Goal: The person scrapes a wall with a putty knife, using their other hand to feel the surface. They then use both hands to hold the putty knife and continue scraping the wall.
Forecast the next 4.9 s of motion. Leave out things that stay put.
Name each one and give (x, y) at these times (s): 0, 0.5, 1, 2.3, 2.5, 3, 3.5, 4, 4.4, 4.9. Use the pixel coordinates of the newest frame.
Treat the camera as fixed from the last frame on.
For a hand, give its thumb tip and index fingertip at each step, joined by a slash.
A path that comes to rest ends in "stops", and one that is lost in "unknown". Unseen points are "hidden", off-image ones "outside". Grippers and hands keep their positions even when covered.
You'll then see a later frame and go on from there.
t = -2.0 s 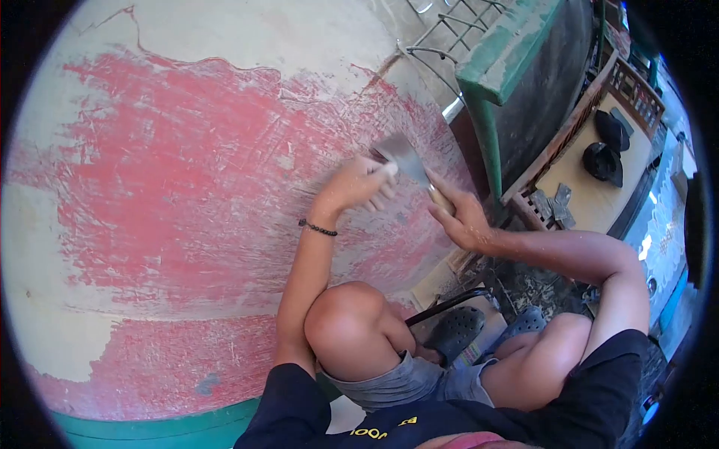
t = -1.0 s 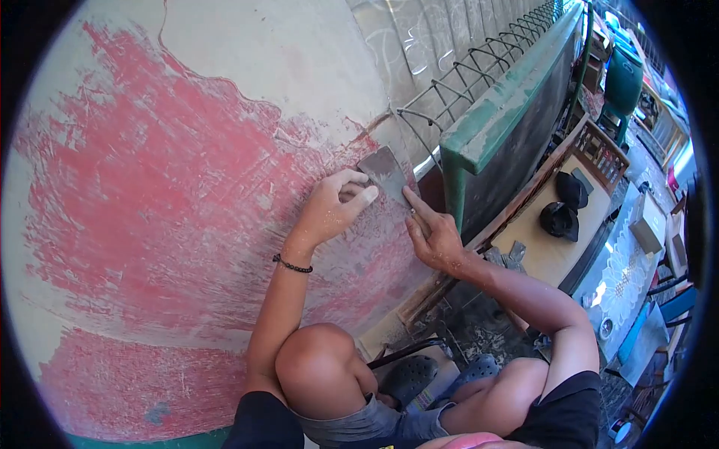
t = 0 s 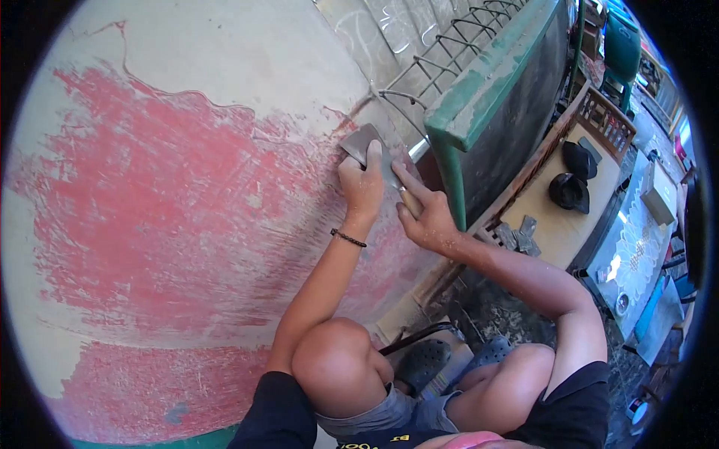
metal putty knife with wooden handle: (381, 166) (379, 153) (381, 170) (384, 172) (382, 147) (382, 155) (384, 167) stops
left hand: (374, 147)/(385, 152) (375, 138)/(388, 151) (378, 152)/(392, 163) (381, 154)/(392, 165) (379, 132)/(386, 143) (380, 142)/(391, 152) (382, 148)/(392, 160) (378, 149)/(384, 155) (380, 143)/(387, 154) (380, 151)/(388, 160)
right hand: (405, 210)/(397, 165) (399, 195)/(395, 151) (399, 205)/(396, 167) (406, 208)/(398, 168) (403, 189)/(395, 148) (406, 197)/(397, 157) (401, 202)/(398, 163) (397, 204)/(394, 163) (400, 206)/(395, 159) (401, 210)/(394, 167)

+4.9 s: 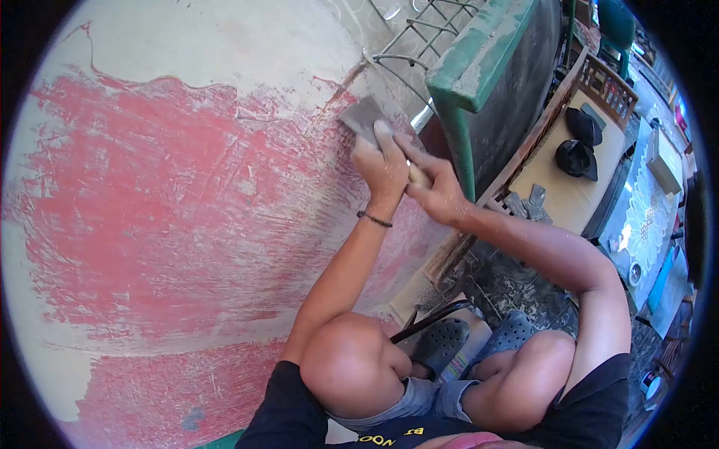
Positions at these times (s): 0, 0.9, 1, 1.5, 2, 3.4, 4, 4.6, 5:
metal putty knife with wooden handle: (382, 137) (382, 141) (378, 120) (380, 113) (386, 110) (386, 121) (388, 135) (387, 126) (382, 131)
left hand: (380, 121)/(389, 131) (380, 122)/(391, 132) (376, 102)/(384, 113) (378, 97)/(387, 111) (384, 95)/(392, 107) (384, 101)/(386, 112) (385, 121)/(392, 132) (382, 108)/(394, 120) (380, 114)/(388, 125)
right hand: (408, 183)/(397, 138) (410, 183)/(398, 139) (407, 170)/(395, 130) (410, 163)/(398, 120) (415, 163)/(403, 113) (404, 165)/(398, 121) (412, 180)/(403, 135) (412, 170)/(401, 125) (408, 174)/(397, 128)

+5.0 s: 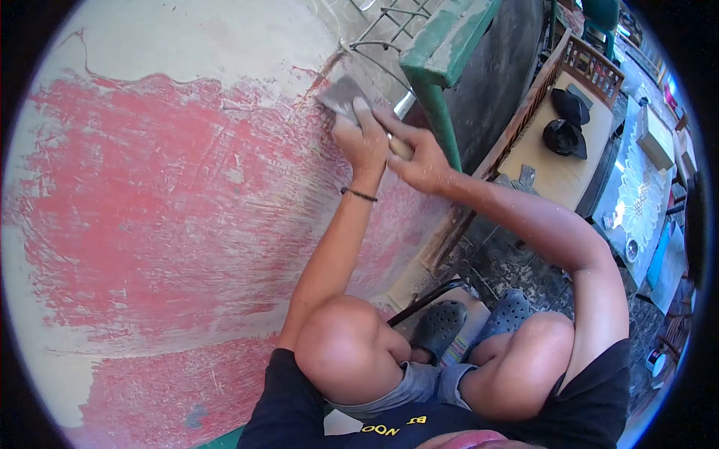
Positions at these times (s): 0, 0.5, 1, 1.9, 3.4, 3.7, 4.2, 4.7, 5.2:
metal putty knife with wooden handle: (362, 114) (360, 112) (365, 129) (359, 121) (358, 123) (359, 126) (363, 126) (364, 124) (353, 104)
left hand: (359, 98)/(368, 109) (354, 96)/(368, 107) (363, 110)/(374, 119) (358, 103)/(367, 113) (353, 102)/(365, 106) (354, 106)/(367, 115) (360, 106)/(372, 114) (363, 104)/(374, 115) (350, 86)/(367, 98)

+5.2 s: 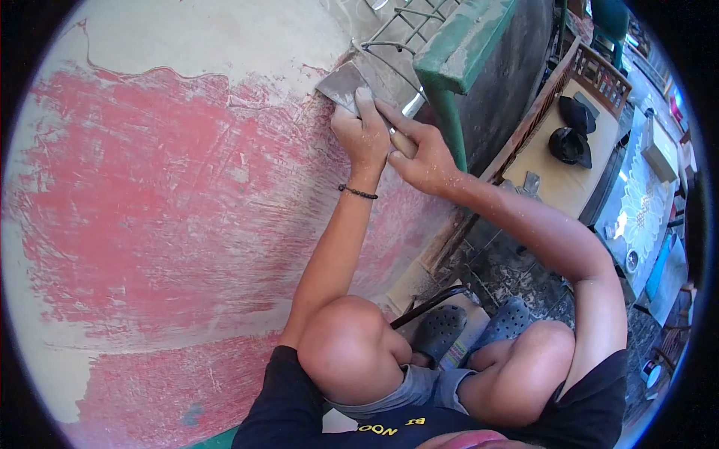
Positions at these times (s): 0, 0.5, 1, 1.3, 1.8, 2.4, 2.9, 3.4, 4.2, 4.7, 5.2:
metal putty knife with wooden handle: (364, 106) (371, 118) (367, 101) (366, 101) (370, 109) (366, 109) (367, 115) (364, 105) (363, 94) (379, 111) (384, 112)
left hand: (362, 87)/(378, 100) (370, 93)/(380, 104) (363, 91)/(373, 101) (363, 84)/(371, 97) (367, 90)/(382, 103) (363, 89)/(374, 105) (360, 98)/(372, 103) (360, 89)/(370, 99) (362, 79)/(369, 95) (377, 92)/(378, 108) (384, 96)/(395, 107)
right hand: (392, 148)/(380, 103) (406, 157)/(389, 109) (406, 152)/(383, 108) (404, 142)/(384, 96) (402, 149)/(386, 109) (400, 148)/(384, 102) (397, 154)/(384, 109) (391, 149)/(381, 103) (395, 146)/(380, 96) (402, 162)/(395, 113) (409, 163)/(400, 117)

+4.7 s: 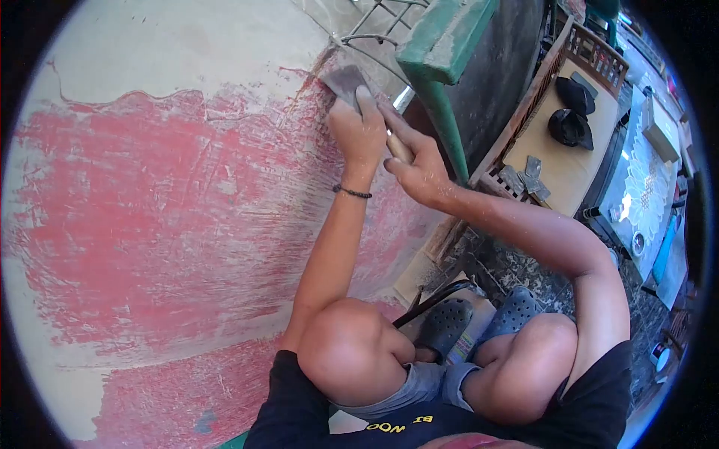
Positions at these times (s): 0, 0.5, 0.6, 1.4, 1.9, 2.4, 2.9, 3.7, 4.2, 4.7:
metal putty knife with wooden handle: (365, 108) (371, 108) (372, 122) (370, 119) (370, 98) (358, 85) (367, 104) (365, 112) (363, 119) (364, 121)
left hand: (362, 88)/(365, 104) (369, 91)/(383, 101) (370, 97)/(386, 106) (368, 97)/(387, 109) (370, 79)/(385, 94) (357, 70)/(373, 83) (367, 86)/(378, 102) (363, 91)/(371, 105) (363, 97)/(375, 114) (368, 101)/(374, 118)
right hand: (393, 160)/(382, 109) (401, 160)/(389, 112) (402, 165)/(390, 119) (404, 167)/(390, 118) (396, 146)/(387, 104) (387, 140)/(378, 94) (402, 160)/(386, 109) (399, 157)/(385, 109) (393, 169)/(382, 120) (387, 170)/(381, 124)

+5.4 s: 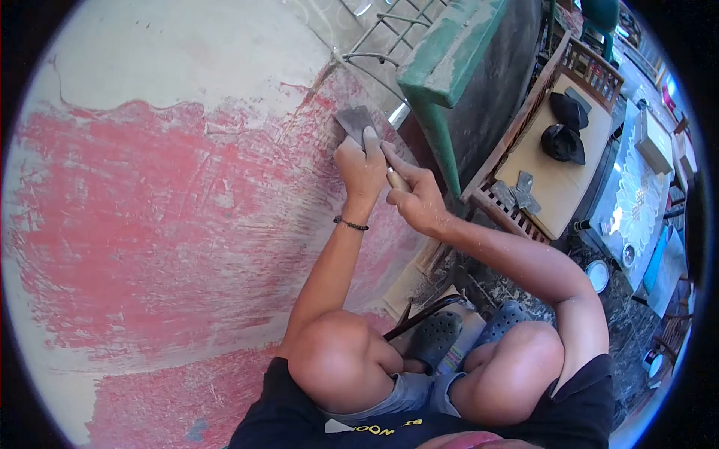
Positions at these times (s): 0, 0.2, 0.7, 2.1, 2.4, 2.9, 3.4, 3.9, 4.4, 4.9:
metal putty knife with wooden handle: (370, 145) (373, 120) (377, 138) (383, 180) (358, 154) (170, 70) (193, 80) (285, 156) (263, 127) (261, 125)
left hand: (371, 122)/(376, 138) (373, 102)/(376, 120) (377, 124)/(383, 137) (382, 170)/(391, 183) (346, 143)/(367, 157) (171, 56)/(212, 58) (178, 62)/(220, 55) (272, 135)/(290, 138) (249, 103)/(282, 123) (248, 100)/(275, 119)
right hand: (393, 193)/(387, 148) (396, 177)/(388, 132) (400, 189)/(392, 142) (419, 209)/(397, 171) (403, 187)/(388, 149) (231, 94)/(193, 41) (267, 110)/(218, 57) (338, 201)/(306, 145) (328, 173)/(288, 117) (328, 175)/(287, 108)

